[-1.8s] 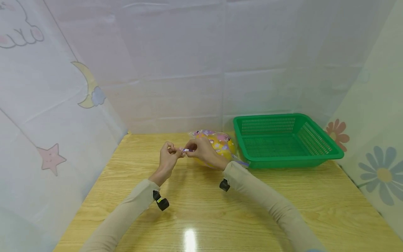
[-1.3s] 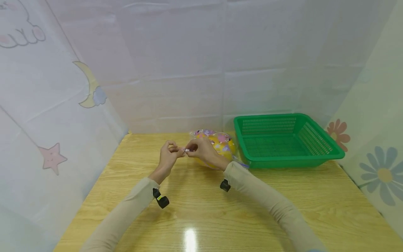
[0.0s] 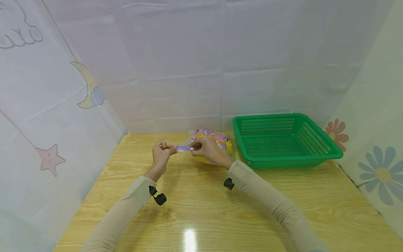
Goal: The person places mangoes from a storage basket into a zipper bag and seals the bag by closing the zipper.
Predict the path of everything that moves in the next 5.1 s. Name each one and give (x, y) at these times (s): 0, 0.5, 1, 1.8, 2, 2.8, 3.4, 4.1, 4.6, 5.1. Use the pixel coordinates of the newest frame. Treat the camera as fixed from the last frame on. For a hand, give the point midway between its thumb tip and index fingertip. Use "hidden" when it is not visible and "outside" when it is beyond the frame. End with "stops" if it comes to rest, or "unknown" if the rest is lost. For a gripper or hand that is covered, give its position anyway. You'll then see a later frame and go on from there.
left hand: (174, 147) (173, 145) (171, 144) (170, 142) (170, 142) (168, 142) (168, 141) (174, 138) stops
right hand: (195, 150) (197, 148) (200, 147) (205, 145) (207, 144) (216, 143) (221, 141) (224, 139) (228, 138) (231, 138)

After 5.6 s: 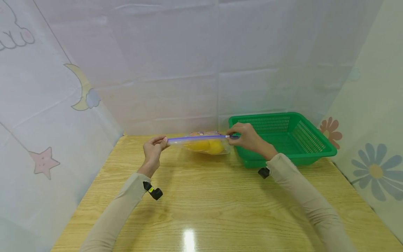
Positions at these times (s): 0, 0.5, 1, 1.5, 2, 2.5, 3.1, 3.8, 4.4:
printed zipper bag with mangoes: (205, 143) (205, 144) (205, 144) (204, 144) (204, 144) (205, 145) (205, 149) (206, 154) (207, 157)
left hand: (170, 138) (170, 137) (170, 138) (170, 141) (172, 147) (175, 154) (176, 161) (177, 170) (179, 179)
right hand: (232, 138) (236, 137) (237, 137) (237, 142) (240, 149) (243, 156) (244, 165) (246, 176) (247, 182)

